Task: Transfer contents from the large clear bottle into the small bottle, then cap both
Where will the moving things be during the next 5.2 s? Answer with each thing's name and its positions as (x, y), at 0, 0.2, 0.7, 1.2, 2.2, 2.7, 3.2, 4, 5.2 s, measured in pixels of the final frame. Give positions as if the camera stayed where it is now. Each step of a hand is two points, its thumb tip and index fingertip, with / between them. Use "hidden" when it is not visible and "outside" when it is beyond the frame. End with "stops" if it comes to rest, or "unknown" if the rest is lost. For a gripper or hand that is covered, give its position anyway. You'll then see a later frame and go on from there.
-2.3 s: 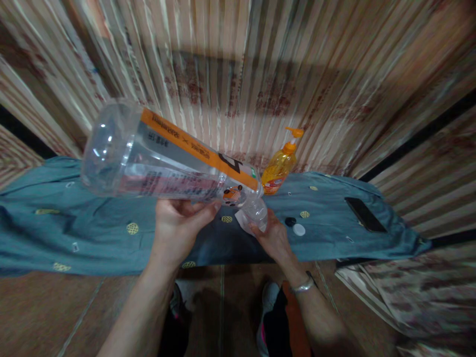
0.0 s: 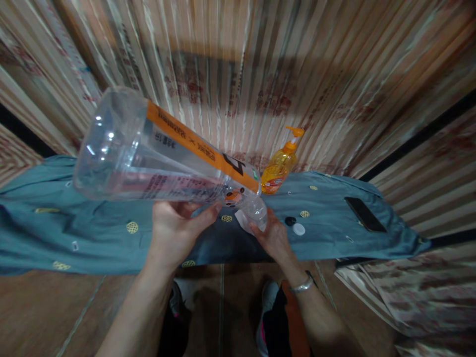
large clear bottle with orange and grey label: (168, 161) (168, 160) (167, 159) (168, 160) (185, 182) (197, 195) (189, 191) (172, 194) (171, 194)
small clear bottle with pink label: (255, 211) (255, 211) (255, 211) (255, 211) (252, 210) (252, 209) (255, 209) (257, 210) (247, 206)
left hand: (228, 205)/(208, 192) (229, 205)/(207, 194) (233, 204)/(208, 194) (231, 204)/(209, 192) (203, 195)/(193, 191) (194, 203)/(194, 199) (180, 204)/(197, 196) (170, 208)/(191, 197) (259, 222)/(241, 201)

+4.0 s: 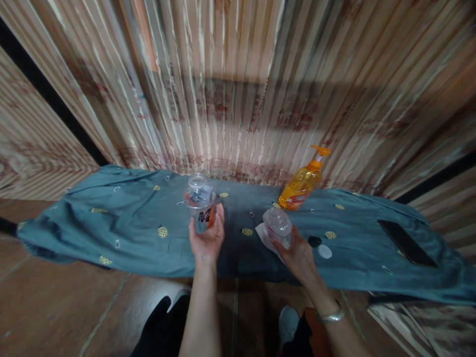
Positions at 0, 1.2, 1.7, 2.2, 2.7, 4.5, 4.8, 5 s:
small clear bottle with pink label: (278, 225) (269, 220) (269, 220) (264, 216) (253, 216) (260, 221) (263, 221) (264, 221)
black bottle cap: (315, 241) (315, 241) (315, 241) (315, 241) (315, 241) (308, 225) (285, 199) (274, 203)
white tissue: (265, 235) hidden (281, 236) (276, 236) (270, 229) (288, 245) stops
left hand: (196, 216)/(215, 206) (282, 238)/(263, 214) (281, 236)/(263, 215) (275, 231)/(261, 219) (264, 232)/(251, 218) (269, 236)/(256, 217) unknown
right hand: (274, 236)/(282, 227) (268, 233)/(271, 222) (270, 239)/(273, 214) (269, 254)/(276, 223) (279, 236)/(273, 233) (304, 228)/(302, 219) (281, 206)/(277, 195) (278, 208)/(265, 203)

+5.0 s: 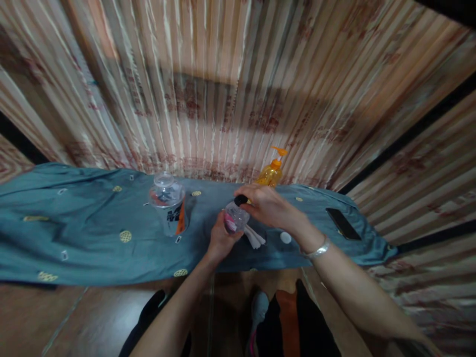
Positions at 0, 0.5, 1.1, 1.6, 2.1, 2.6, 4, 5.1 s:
right hand: (244, 204)/(233, 200) (245, 204)/(240, 208) (238, 205)/(242, 200) (238, 207)/(236, 198) (236, 208)/(236, 197) (244, 206)/(240, 206) (237, 208)/(235, 198) (258, 204)/(254, 194)

